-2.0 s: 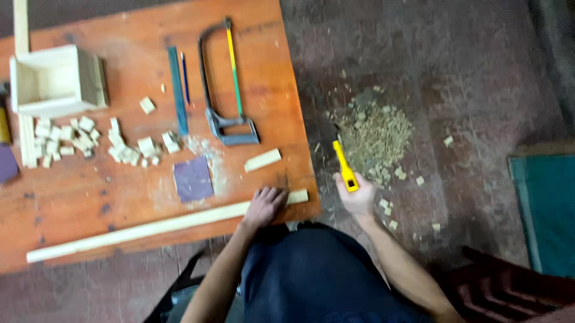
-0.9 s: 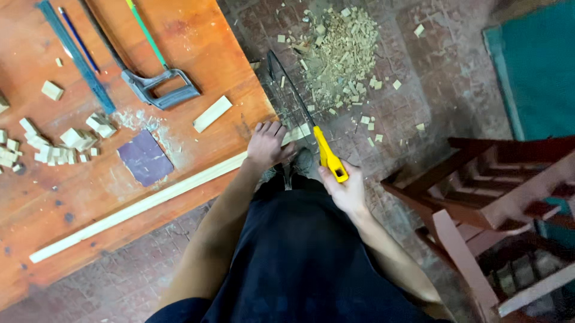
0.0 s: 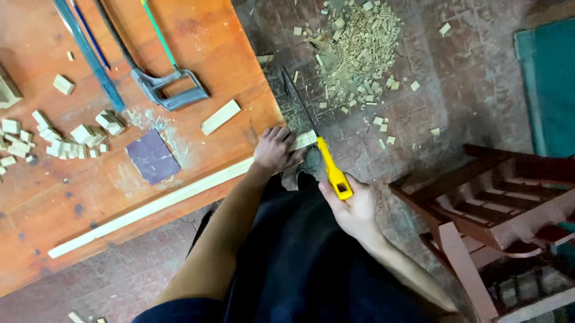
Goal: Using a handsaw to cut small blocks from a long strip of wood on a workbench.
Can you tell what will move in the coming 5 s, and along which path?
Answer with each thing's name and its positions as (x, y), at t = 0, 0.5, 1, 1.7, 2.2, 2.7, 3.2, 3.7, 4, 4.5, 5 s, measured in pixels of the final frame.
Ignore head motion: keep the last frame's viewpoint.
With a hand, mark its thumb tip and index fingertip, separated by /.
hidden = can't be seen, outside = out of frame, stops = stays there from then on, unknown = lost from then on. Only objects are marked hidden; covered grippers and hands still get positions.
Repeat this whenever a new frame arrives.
yellow-handled hacksaw: (320, 139) (313, 139) (313, 134) (314, 138) (313, 134) (317, 135) (317, 134) (316, 132) (312, 130) (311, 125) (310, 124)
right hand: (320, 184)/(335, 194) (317, 184)/(326, 196) (320, 177)/(325, 187) (318, 181)/(325, 192) (319, 188)/(320, 192) (324, 178)/(330, 203) (325, 179)/(329, 197) (324, 180)/(329, 194) (321, 176)/(327, 190) (318, 172)/(323, 186) (318, 170)/(323, 181)

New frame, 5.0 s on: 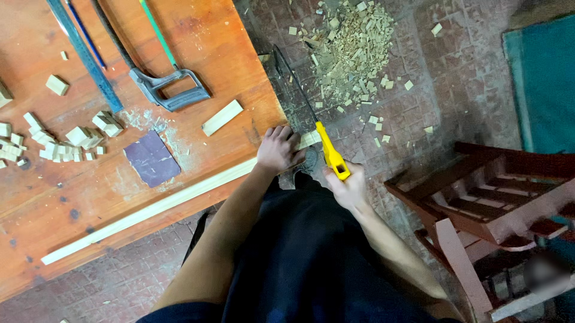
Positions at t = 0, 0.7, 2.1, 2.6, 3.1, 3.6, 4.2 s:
yellow-handled hacksaw: (318, 123) (322, 133) (327, 138) (326, 137) (320, 137) (323, 140) (335, 154)
right hand: (327, 170)/(332, 180) (332, 183)/(340, 194) (336, 188)/(343, 198) (335, 188)/(345, 199) (329, 186)/(340, 199) (333, 191)/(347, 205) (346, 210)/(354, 224)

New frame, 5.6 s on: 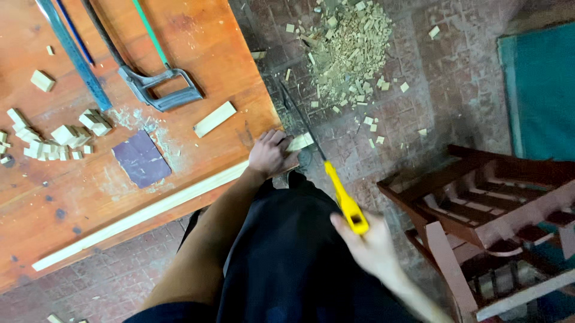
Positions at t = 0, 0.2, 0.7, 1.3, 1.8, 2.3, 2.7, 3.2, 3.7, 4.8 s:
yellow-handled hacksaw: (326, 162) (300, 109) (305, 130) (301, 119) (320, 151) (333, 171) (291, 107) (304, 104) (315, 127) (312, 139)
long pale wooden strip: (175, 200) (172, 202) (172, 202) (169, 204) (171, 203) (171, 203) (169, 203) (171, 199) (179, 191) (165, 209)
left hand: (300, 151)/(292, 139) (299, 151)/(290, 140) (298, 155)/(289, 143) (296, 152)/(290, 140) (292, 154)/(286, 144) (296, 154)/(290, 140) (296, 153)/(290, 142) (278, 163)/(277, 140) (276, 162)/(269, 145) (243, 181)/(237, 170)
right hand: (336, 221)/(347, 235) (302, 155)/(314, 166) (310, 177)/(324, 192) (305, 167)/(317, 181) (326, 201)/(339, 219) (342, 237)/(347, 247) (292, 150)/(306, 161) (304, 145)/(311, 157) (317, 170)/(321, 187) (317, 182)/(324, 193)

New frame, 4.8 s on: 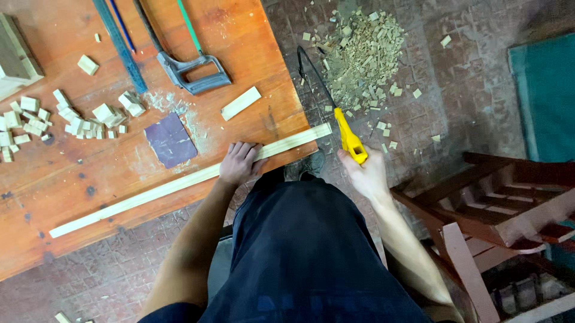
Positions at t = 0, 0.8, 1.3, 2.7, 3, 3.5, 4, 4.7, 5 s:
yellow-handled hacksaw: (336, 110) (332, 110) (326, 111) (326, 106) (325, 98) (327, 104) (327, 116) (316, 98) (329, 115)
long pale wooden strip: (192, 179) (194, 173) (193, 167) (178, 133) (199, 164) (197, 167) (195, 167) (196, 172) (195, 172)
left hand: (266, 158)/(261, 148) (308, 137)/(304, 123) (307, 137)/(301, 122) (312, 140)/(306, 134) (309, 132)/(303, 121) stops
right hand: (340, 152)/(347, 163) (339, 153)/(346, 165) (330, 155)/(339, 169) (324, 144)/(333, 158) (323, 137)/(332, 153) (330, 146)/(339, 161) (333, 164)/(344, 177) (319, 139)/(333, 153) (337, 163)/(350, 177)

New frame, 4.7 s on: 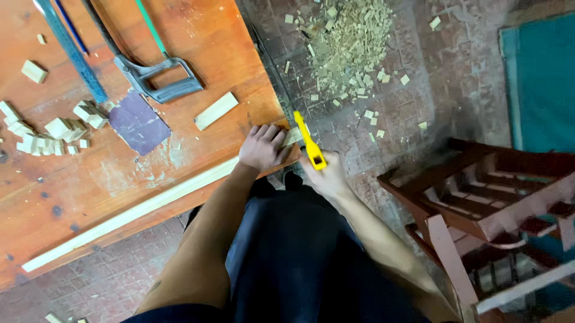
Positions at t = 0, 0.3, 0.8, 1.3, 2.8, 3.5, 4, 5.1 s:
yellow-handled hacksaw: (296, 113) (310, 136) (295, 106) (308, 121) (294, 104) (309, 127) stops
right hand: (300, 157)/(316, 174) (320, 188)/(334, 204) (301, 153)/(314, 167) (316, 169)/(323, 183) (297, 153)/(310, 165) (311, 181)/(321, 188) (312, 177)/(322, 188) (310, 176)/(314, 183)

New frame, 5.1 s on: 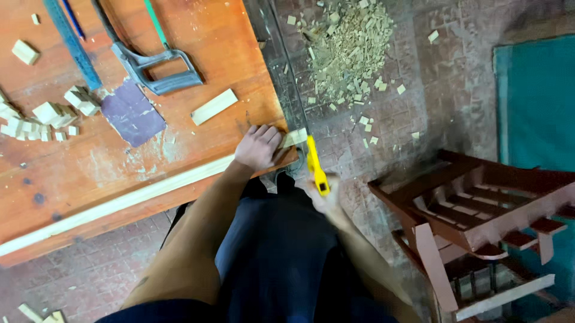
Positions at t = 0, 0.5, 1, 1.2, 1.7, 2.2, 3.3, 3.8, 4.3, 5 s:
yellow-handled hacksaw: (307, 128) (305, 126) (306, 128) (309, 129) (302, 108) (296, 108) (301, 119) (335, 173) (300, 123) (329, 168)
right hand: (306, 179)/(309, 186) (307, 176)/(313, 184) (306, 181)/(315, 190) (312, 184)/(318, 190) (302, 160)/(306, 170) (301, 158)/(307, 167) (303, 171)/(310, 176) (342, 238)/(349, 246) (306, 176)/(315, 183) (342, 236)/(350, 250)

